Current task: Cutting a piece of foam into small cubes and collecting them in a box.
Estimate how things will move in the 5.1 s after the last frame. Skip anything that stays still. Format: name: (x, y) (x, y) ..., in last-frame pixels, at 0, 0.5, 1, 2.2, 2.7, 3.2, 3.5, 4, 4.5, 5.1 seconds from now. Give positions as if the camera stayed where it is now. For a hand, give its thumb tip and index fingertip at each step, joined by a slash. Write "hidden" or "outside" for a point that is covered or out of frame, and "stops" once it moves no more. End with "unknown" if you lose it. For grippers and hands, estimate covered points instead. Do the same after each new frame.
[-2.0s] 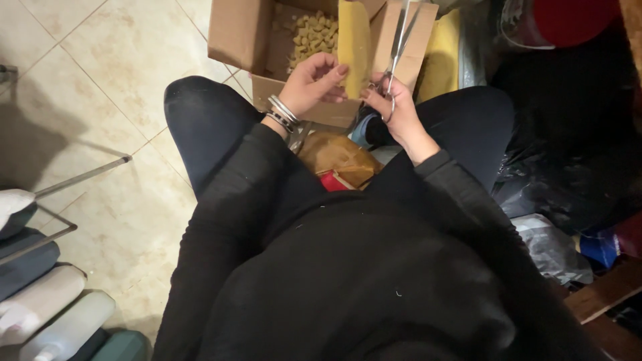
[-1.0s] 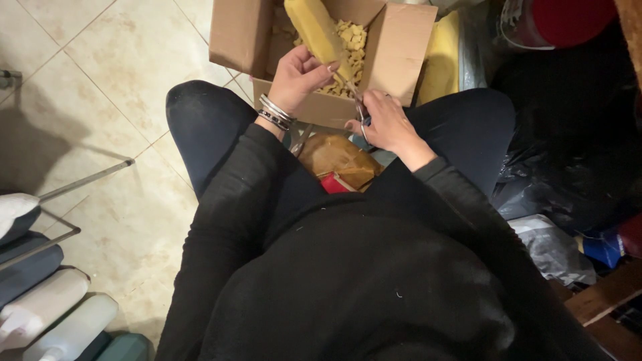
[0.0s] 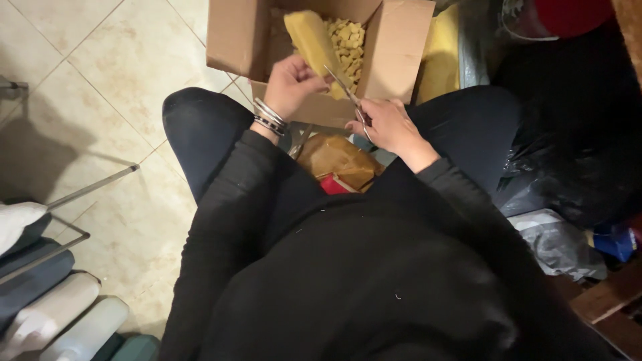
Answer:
metal scissors: (350, 96) (349, 93) (351, 102) (355, 110) (354, 104) (357, 110) (357, 106) (360, 100) (355, 109) (355, 109)
yellow foam piece: (314, 48) (315, 51) (322, 68) (333, 89) (332, 84) (337, 97) (337, 92) (340, 107) (331, 117) (332, 99)
left hand: (326, 80)/(324, 66) (330, 85)/(329, 70) (324, 85)/(321, 64) (335, 94)/(331, 81) (337, 82)/(332, 69) (338, 93)/(334, 81) (336, 84)/(335, 71) (339, 98)/(340, 87) (350, 109)/(361, 83) (347, 114)/(354, 101)
right hand: (345, 129)/(366, 121) (344, 129)/(367, 124) (344, 135)/(364, 126) (340, 135)/(369, 127) (341, 138)/(367, 136) (343, 135)/(368, 129) (341, 132)/(367, 131) (350, 132)/(367, 125) (351, 136)/(356, 144) (352, 138)/(360, 149)

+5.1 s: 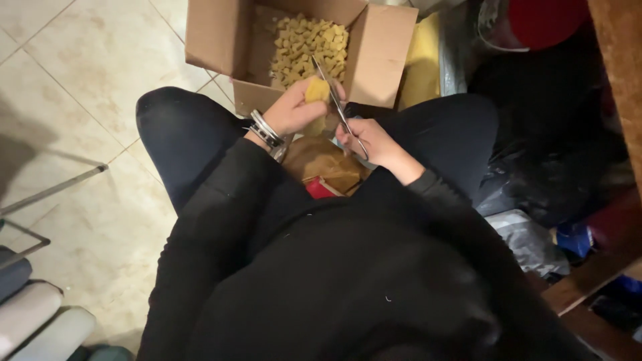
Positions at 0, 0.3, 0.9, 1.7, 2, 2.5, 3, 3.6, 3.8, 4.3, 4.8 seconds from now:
metal scissors: (340, 108) (334, 102) (347, 50) hidden hidden (495, 80) (372, 55) (386, 36) (394, 33) (388, 59) (385, 39)
yellow foam piece: (317, 98) (304, 88) (293, 77) (269, 54) (270, 67) (318, 54) (330, 56) (346, 39) (344, 39) (321, 31) (315, 56)
left hand: (332, 114)/(340, 101) (314, 107)/(322, 93) (292, 74)/(310, 31) (246, 30)/(258, 24) (252, 43)/(262, 37) (300, 63)/(294, 14) (317, 63)/outside (342, 76)/(346, 29) (340, 73)/(347, 33) (333, 62)/(329, 28) (336, 87)/(332, 54)
right hand: (336, 138)/(343, 148) (326, 131)/(338, 138) (328, 82)/(333, 81) (454, 122)/(444, 123) (433, 122)/(427, 132) (475, 86)/(479, 91) (357, 94)/(360, 73) (357, 79)/(361, 69) (363, 71)/(361, 70) (368, 98)/(371, 86) (359, 87)/(362, 79)

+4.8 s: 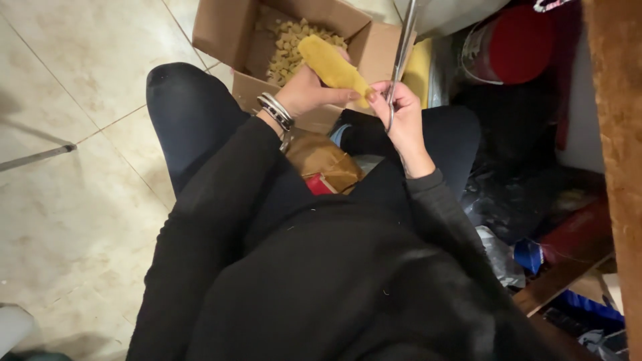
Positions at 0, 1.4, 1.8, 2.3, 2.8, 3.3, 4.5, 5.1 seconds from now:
metal scissors: (398, 62) (344, 107) (348, 91) (345, 95) (344, 95) (345, 97) (341, 112) (337, 100)
yellow foam piece: (334, 68) (308, 58) (321, 66) (310, 63) (317, 73) (311, 64) (314, 81) (307, 77)
left hand: (351, 98)/(350, 68) (333, 72)/(327, 62) (308, 58)/(295, 27) (309, 79)/(305, 53) (320, 86)/(314, 67) (316, 73)/(309, 57) (318, 87)/(316, 72) (311, 79)/(310, 69)
right hand: (370, 101)/(373, 95) (336, 115)/(335, 124) (341, 108)/(337, 122) (341, 112)/(336, 127) (337, 117)/(339, 124) (341, 113)/(337, 126) (329, 132)/(350, 124) (332, 125)/(340, 130)

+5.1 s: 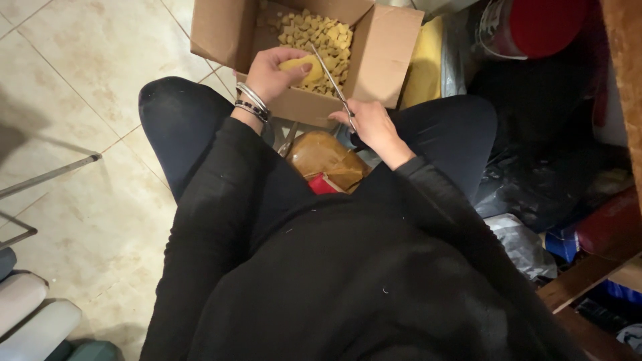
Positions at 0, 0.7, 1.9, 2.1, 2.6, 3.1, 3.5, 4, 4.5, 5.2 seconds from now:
metal scissors: (336, 89) (338, 104) (341, 98) (343, 95) (342, 85) (339, 88) (339, 87) (342, 98) stops
yellow foam piece: (303, 68) (310, 79) (312, 64) (320, 75) (309, 63) (319, 72) (318, 69) (309, 68) (314, 78) (311, 80)
left hand: (307, 70)/(306, 60) (314, 80)/(314, 70) (314, 71)/(313, 54) (324, 85)/(325, 71) (314, 68)/(310, 55) (326, 77)/(324, 66) (324, 72)/(324, 59) (315, 76)/(314, 59) (320, 85)/(318, 73) (310, 91)/(313, 72)
right hand: (333, 116)/(342, 120) (335, 126)/(341, 126) (331, 121)/(349, 115) (332, 117)/(352, 111) (338, 109)/(340, 118) (335, 113)/(337, 116) (335, 111)/(333, 120) (334, 122)/(351, 117) (328, 122)/(349, 121) (332, 130)/(349, 114)

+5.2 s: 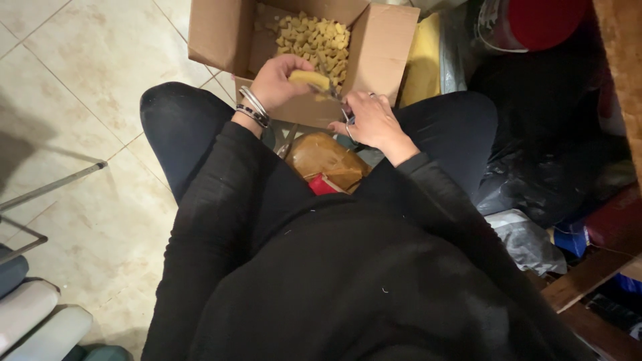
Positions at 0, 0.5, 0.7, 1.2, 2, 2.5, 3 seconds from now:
metal scissors: (337, 100) (332, 97) (333, 96) (336, 102) (336, 87) (334, 98) (322, 99)
yellow foam piece: (309, 80) (309, 79) (307, 80) (308, 71) (308, 67) (319, 78) (294, 76)
left hand: (308, 91)/(311, 72) (315, 87)/(312, 76) (312, 86)/(311, 75) (316, 81)/(308, 61) (314, 76)/(308, 57) (322, 86)/(317, 74) (300, 80)/(293, 68)
right hand: (331, 130)/(348, 113) (327, 123)/(342, 119) (329, 122)/(340, 124) (332, 126)/(339, 124) (335, 113)/(334, 120) (329, 119)/(339, 118) (316, 112)/(324, 120)

